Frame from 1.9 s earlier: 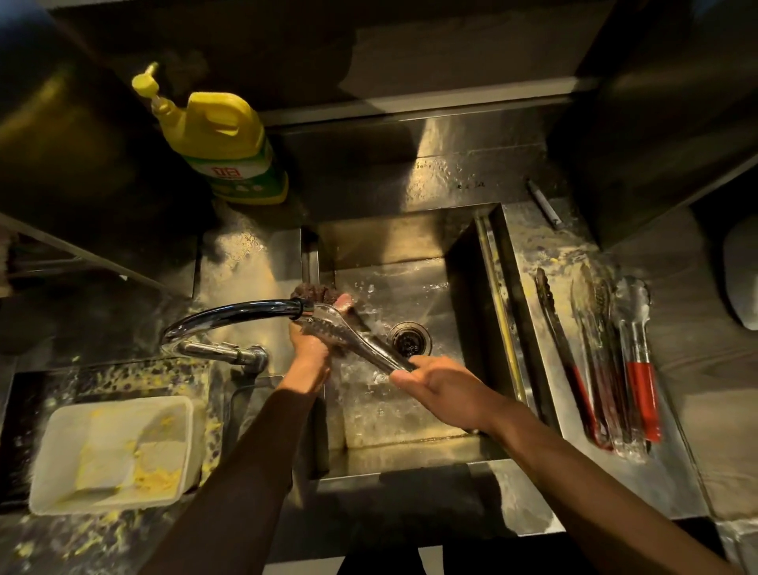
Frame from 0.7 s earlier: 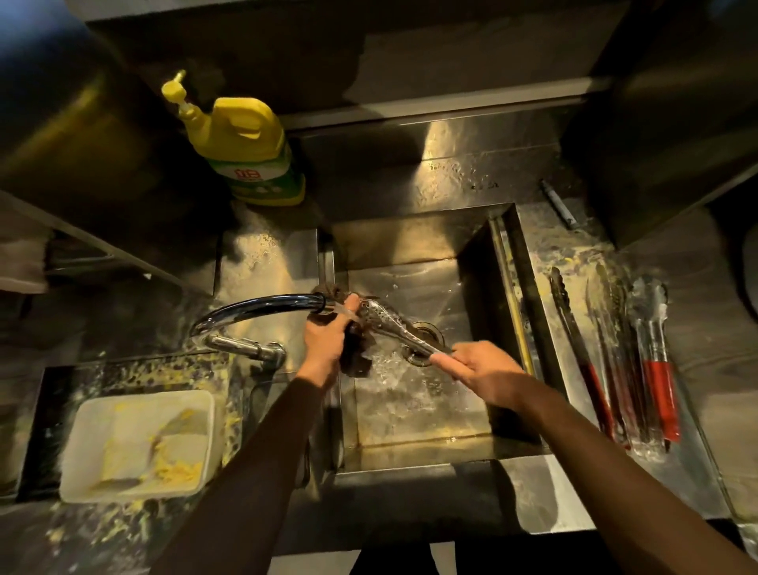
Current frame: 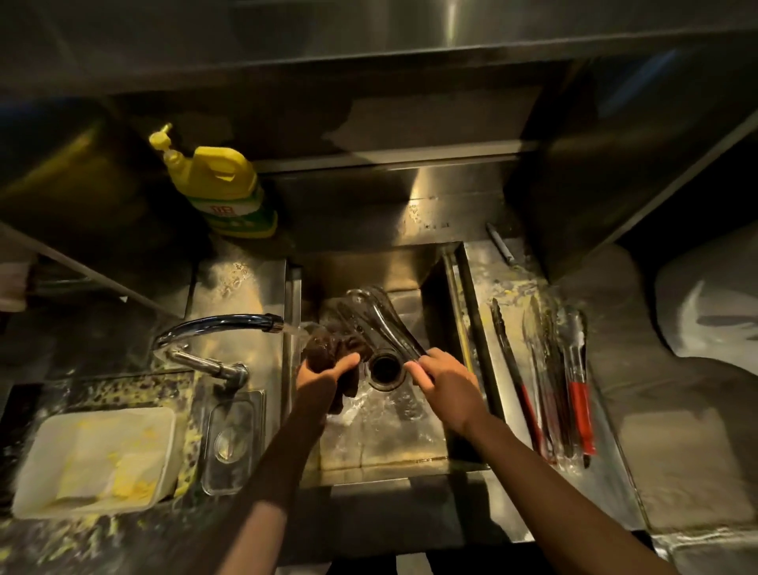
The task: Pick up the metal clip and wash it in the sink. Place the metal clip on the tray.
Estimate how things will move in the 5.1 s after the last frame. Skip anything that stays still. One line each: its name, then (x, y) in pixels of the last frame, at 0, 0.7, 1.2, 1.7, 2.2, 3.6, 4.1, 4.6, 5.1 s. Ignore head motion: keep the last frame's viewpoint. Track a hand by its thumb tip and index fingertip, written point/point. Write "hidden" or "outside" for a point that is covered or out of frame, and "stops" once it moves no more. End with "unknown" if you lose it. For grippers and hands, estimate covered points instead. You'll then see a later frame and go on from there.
perforated metal tongs: (398, 334) (441, 293) (498, 284) outside outside hidden hidden hidden hidden
dark brown cloth: (333, 358) (377, 348) (400, 322) (589, 376) outside hidden hidden outside outside
left hand: (357, 355)/(346, 356) (414, 342)/(393, 324) (438, 325)/(424, 302) (640, 398)/(616, 361) outside unknown
right hand: (409, 363)/(415, 378) (460, 345)/(451, 348) (492, 339)/(486, 340) (713, 448)/(697, 457) outside unknown

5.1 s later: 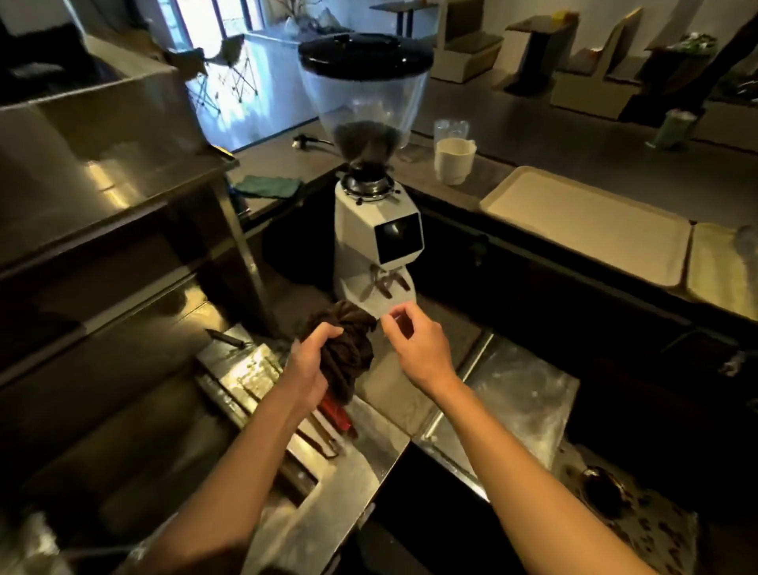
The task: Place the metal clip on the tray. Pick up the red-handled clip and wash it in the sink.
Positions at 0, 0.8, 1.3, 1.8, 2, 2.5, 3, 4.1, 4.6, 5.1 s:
short red-handled steel tongs: hidden (322, 399) (312, 377) (287, 390) (247, 423) (155, 506) (118, 536) (147, 524) (136, 535) (124, 525)
dark brown cloth: (342, 344) (229, 421) (234, 414) (217, 432) (172, 467) (44, 563) (72, 561) (51, 568) (75, 560) (82, 550)
left hand: (340, 332)/(350, 326) (232, 407)/(255, 397) (233, 404)/(231, 399) (208, 426)/(210, 414) (157, 466)/(163, 446) (66, 525)/(69, 527) (68, 535)/(91, 532) (23, 570)/(40, 552) (65, 557)/(73, 548) (72, 548)/(79, 538)
right hand: (383, 316)/(387, 323) (297, 384)/(308, 366) (309, 373)/(314, 378) (279, 390)/(278, 390) (237, 429)/(236, 428) (119, 519)/(164, 519) (86, 543)/(122, 556) (128, 522)/(159, 526) (122, 530)/(157, 549) (104, 517)/(151, 538)

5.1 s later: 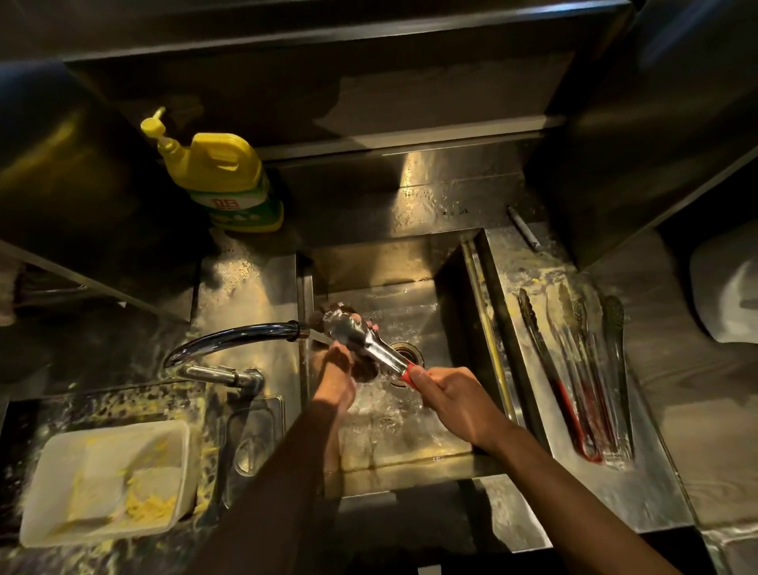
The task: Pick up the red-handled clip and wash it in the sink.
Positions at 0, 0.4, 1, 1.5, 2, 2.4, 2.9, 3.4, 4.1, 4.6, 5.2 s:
short red-handled steel tongs: (393, 362) (388, 355) (401, 344) (431, 343) (401, 362) (397, 358) (396, 359) (427, 342) (463, 330) (559, 326) outside
dark brown cloth: (353, 350) (361, 345) (373, 351) (356, 332) (351, 339) (366, 318) (354, 330) (346, 338) (399, 374) (442, 331) (754, 386)
left hand: (347, 341)/(356, 339) (380, 319)/(389, 334) (373, 317)/(387, 316) (367, 321)/(363, 321) (341, 321)/(351, 313) (360, 312)/(360, 310) (346, 313)/(349, 311) (343, 323)/(333, 326) (415, 347)/(394, 339) (474, 318)/(451, 304) outside
right hand: (413, 365)/(424, 406) (403, 364)/(409, 373) (406, 366)/(414, 364) (439, 391)/(435, 358) (416, 373)/(420, 394) (413, 372)/(424, 401) (418, 385)/(415, 364) (432, 354)/(436, 380) (470, 356)/(474, 365) (565, 359)/(579, 372) outside

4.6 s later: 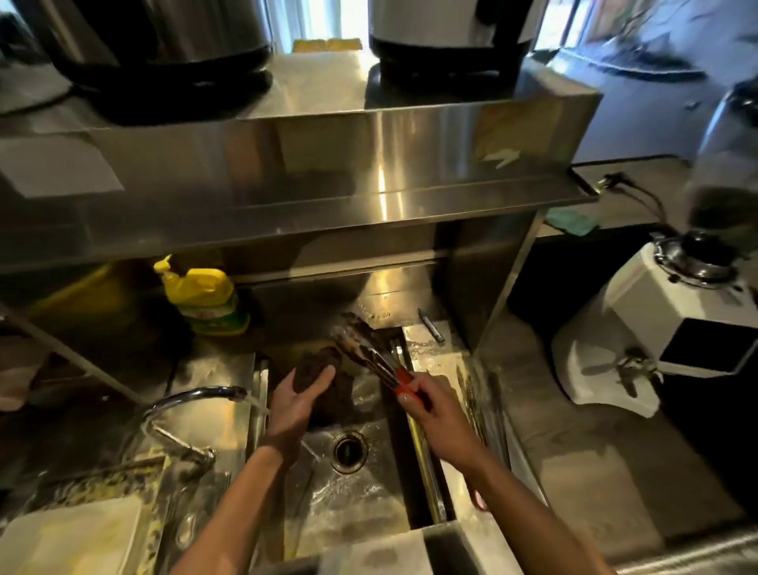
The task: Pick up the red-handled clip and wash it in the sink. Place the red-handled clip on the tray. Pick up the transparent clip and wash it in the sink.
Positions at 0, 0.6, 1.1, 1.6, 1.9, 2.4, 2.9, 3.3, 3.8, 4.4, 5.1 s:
short red-handled steel tongs: (393, 373) (579, 425) outside outside outside outside outside outside hidden hidden hidden
transparent plastic tongs: (481, 417) (481, 417) (481, 417) (481, 417) (481, 417) (481, 417) (481, 417) (481, 417) (481, 417) (477, 440) (461, 408)
dark brown cloth: (322, 379) (476, 394) (740, 480) outside outside outside outside (710, 438) (485, 403) (429, 427) (404, 415)
left hand: (337, 368)/(332, 365) (495, 388)/(490, 369) outside outside outside outside outside (739, 427)/(724, 422) (499, 388)/(494, 385) (440, 419)/(441, 413) (381, 392)/(406, 398)
right hand: (400, 395)/(404, 401) (566, 449)/(564, 451) outside outside outside outside outside outside (554, 425)/(552, 423) (477, 438)/(491, 433) (459, 407)/(455, 419)

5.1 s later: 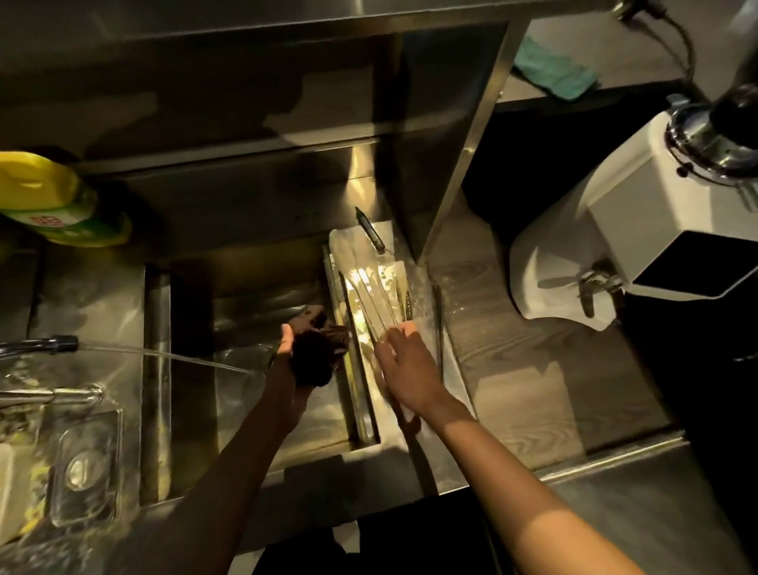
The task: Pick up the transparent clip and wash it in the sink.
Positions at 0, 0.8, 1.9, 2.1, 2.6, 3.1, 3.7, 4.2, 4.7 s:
transparent plastic tongs: (388, 336) (210, 352) (219, 370) (220, 367) (229, 367) (200, 377) (196, 372) (186, 358) (208, 369)
dark brown cloth: (316, 349) (184, 353) (170, 360) (171, 365) (160, 359) (180, 353) (161, 341) (197, 350) (172, 356)
left hand: (284, 324)/(321, 327) (187, 335)/(204, 334) (182, 345)/(178, 343) (177, 345)/(177, 347) (172, 343)/(159, 344) (170, 339)/(188, 339) (158, 327)/(165, 323) (196, 329)/(203, 332) (160, 341)/(162, 338)
right hand: (380, 340)/(378, 350) (213, 362)/(229, 381) (227, 383)/(256, 398) (229, 379)/(260, 387) (239, 382)/(269, 391) (198, 389)/(223, 404) (192, 379)/(224, 398) (190, 365)/(212, 387) (217, 376)/(244, 401)

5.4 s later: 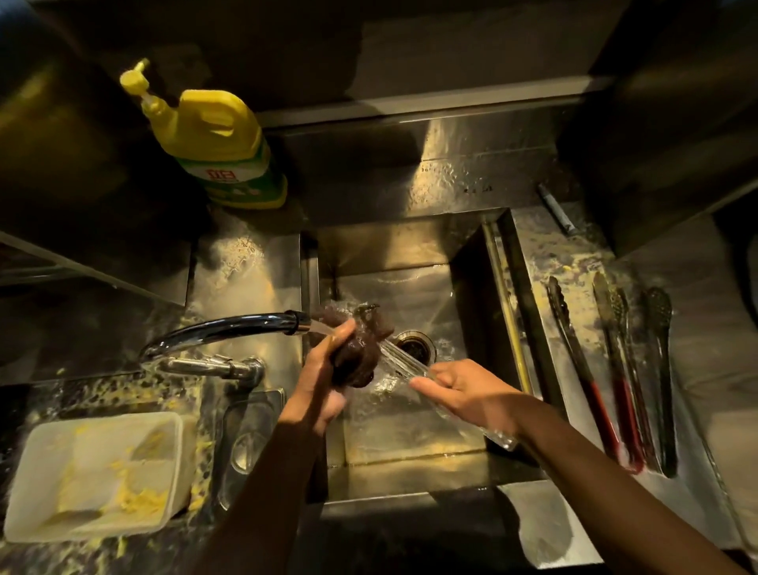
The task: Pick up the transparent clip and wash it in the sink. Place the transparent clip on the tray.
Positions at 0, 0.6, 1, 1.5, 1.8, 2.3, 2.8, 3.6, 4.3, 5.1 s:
transparent plastic tongs: (417, 372) (438, 348) (440, 330) (492, 325) (596, 335) hidden hidden hidden hidden hidden
dark brown cloth: (354, 346) (329, 365) (375, 379) (419, 406) (452, 401) outside outside hidden hidden outside
left hand: (361, 327)/(367, 325) (342, 342)/(330, 343) (390, 357)/(371, 360) (441, 375)/(427, 367) (479, 368)/(456, 357) outside unknown
right hand: (411, 380)/(448, 404) (430, 366)/(457, 389) (442, 363)/(452, 382) (483, 366)/(475, 371) (552, 381)/(548, 374) outside unknown

